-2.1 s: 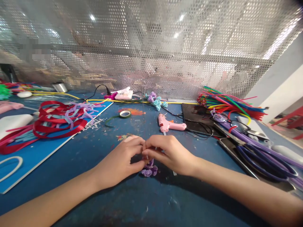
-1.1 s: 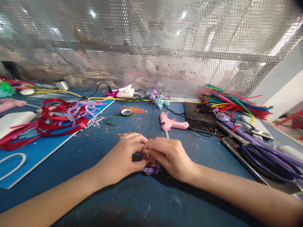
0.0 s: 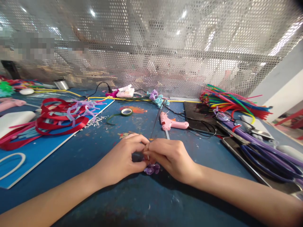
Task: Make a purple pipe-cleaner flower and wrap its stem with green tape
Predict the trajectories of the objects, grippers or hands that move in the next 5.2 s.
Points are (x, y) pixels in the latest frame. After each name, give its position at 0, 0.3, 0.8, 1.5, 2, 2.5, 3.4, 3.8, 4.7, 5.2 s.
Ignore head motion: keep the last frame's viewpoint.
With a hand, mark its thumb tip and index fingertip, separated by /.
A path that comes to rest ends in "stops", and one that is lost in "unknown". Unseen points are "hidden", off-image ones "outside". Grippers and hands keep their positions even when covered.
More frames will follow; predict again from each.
thin stem wire: (157, 119) (160, 121) (168, 124) (174, 124) (185, 102) (149, 137) stops
left hand: (147, 159)/(151, 162) (146, 160)/(151, 162) (146, 160)/(151, 161) (145, 158)/(149, 162) (146, 153)/(150, 153) (144, 153)/(139, 157) (144, 152)/(141, 155) (139, 149)/(140, 150) (143, 161)/(141, 166) (143, 161)/(141, 166)
right hand: (150, 154)/(143, 158) (149, 155)/(146, 160) (150, 155)/(144, 160) (152, 155)/(146, 159) (157, 141)/(156, 147) (163, 151)/(164, 149) (159, 149)/(156, 151) (155, 160)/(152, 164) (155, 164)/(154, 167) (166, 166)/(160, 167)

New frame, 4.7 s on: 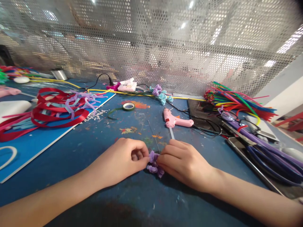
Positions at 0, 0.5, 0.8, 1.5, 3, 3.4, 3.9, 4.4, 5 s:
left hand: (147, 158)/(145, 163) (147, 159)/(145, 164) (147, 159)/(145, 164) (148, 152)/(148, 147) (66, 83)/(69, 80) (97, 99)/(109, 103) (73, 89)/(107, 100) (98, 99)/(106, 101) (93, 95)/(102, 97)
right hand: (161, 162)/(159, 165) (172, 165)/(167, 167) (173, 168)/(161, 168) (172, 168)/(173, 164) (142, 104)/(143, 108) (130, 88)/(131, 94) (96, 63)/(100, 71) (94, 65)/(96, 74) (107, 95)/(104, 91)

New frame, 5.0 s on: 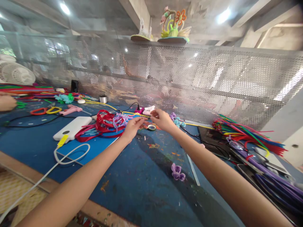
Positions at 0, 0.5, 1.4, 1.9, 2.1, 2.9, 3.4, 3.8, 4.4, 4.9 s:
left hand: (145, 119)/(146, 120) (133, 115)/(134, 114) (130, 113)/(134, 119) (131, 113)/(137, 119) (144, 124)/(145, 124) (144, 123)/(145, 125) (142, 126)/(142, 130) (140, 127)/(141, 128) (146, 126)/(145, 122) (176, 166)/(177, 154)
right hand: (151, 119)/(149, 117) (149, 127)/(148, 132) (166, 106)/(166, 110) (154, 100)/(153, 104) (153, 98)/(153, 102) (162, 100)/(162, 103) (216, 98)/(219, 102) (245, 136)/(247, 137) (206, 173)/(205, 168) (188, 177)/(185, 176)

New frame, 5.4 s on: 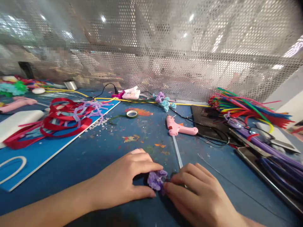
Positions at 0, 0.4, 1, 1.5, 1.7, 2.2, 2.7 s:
purple pipe-cleaner flower: (157, 180) (157, 178) (158, 176) (158, 176) (158, 176) (160, 174) (159, 172)
left hand: (156, 198)/(166, 172) (155, 189)/(165, 169) (161, 193)/(167, 162) (167, 185)/(169, 167) (168, 186)/(170, 164) (166, 185)/(160, 190) (167, 181)/(157, 191)
right hand: (172, 189)/(164, 189) (170, 188)/(165, 190) (181, 167)/(175, 168) (181, 169)/(176, 173) (181, 169)/(175, 171) (178, 202)/(173, 186) (178, 188)/(176, 189)

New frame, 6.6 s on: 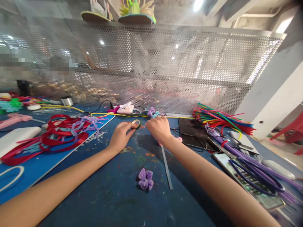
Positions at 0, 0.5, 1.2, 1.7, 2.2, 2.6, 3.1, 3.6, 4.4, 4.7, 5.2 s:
green tape roll: (135, 124) (132, 128) hidden hidden (142, 128) (140, 137) (154, 124) (194, 114) (141, 100) (132, 115) (132, 115)
strip of green tape: hidden hidden hidden hidden hidden hidden hidden hidden (115, 125) (125, 136) (135, 146)
left hand: (134, 129)/(137, 128) (131, 131)/(135, 131) (131, 135)/(134, 136) (130, 135)/(135, 135) (136, 134)/(133, 121) (132, 133)/(135, 128) (121, 125)/(126, 122) (109, 120)/(113, 115) (98, 102)/(105, 101) (121, 116)/(120, 107) (139, 129)/(139, 126)
right hand: (147, 125)/(149, 128) (138, 139)/(136, 140) (118, 125)/(120, 123) (130, 116)/(134, 118) (138, 126)/(137, 129) (141, 137)/(138, 136) (156, 123)/(160, 123) (201, 111)/(204, 113) (147, 95)/(148, 91) (119, 119)/(122, 119) (142, 128)/(144, 131)

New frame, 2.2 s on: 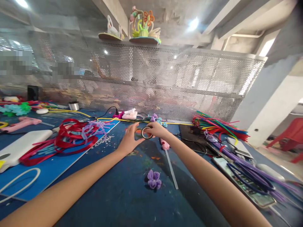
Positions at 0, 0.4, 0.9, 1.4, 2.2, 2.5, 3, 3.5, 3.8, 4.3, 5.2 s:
green tape roll: (147, 132) (145, 141) (158, 129) (194, 121) (146, 107) (137, 121) stops
thin stem wire: hidden hidden hidden (206, 178) hidden hidden hidden hidden (185, 164) (174, 151) (191, 162)
strip of green tape: hidden hidden hidden hidden (126, 129) (135, 139) (144, 148) (145, 139) (146, 138) (147, 137) (156, 136)
left hand: (143, 138)/(141, 125) (138, 137)/(141, 133) (129, 130)/(132, 127) (117, 125)/(121, 120) (114, 109)/(118, 108) (131, 121)/(130, 113) (147, 133)/(147, 130) (157, 160)/(160, 162) (161, 156)/(161, 158) (162, 148)/(163, 151) (160, 149)/(158, 150)
right hand: (145, 130)/(144, 133) (149, 140)/(146, 139) (163, 128)/(166, 128) (201, 118)/(204, 121) (154, 103)/(155, 100) (131, 123)/(133, 124) (151, 132)/(152, 134) (189, 163)/(189, 163) (190, 163)/(190, 167) (167, 153)/(165, 155) (166, 154)/(164, 156)

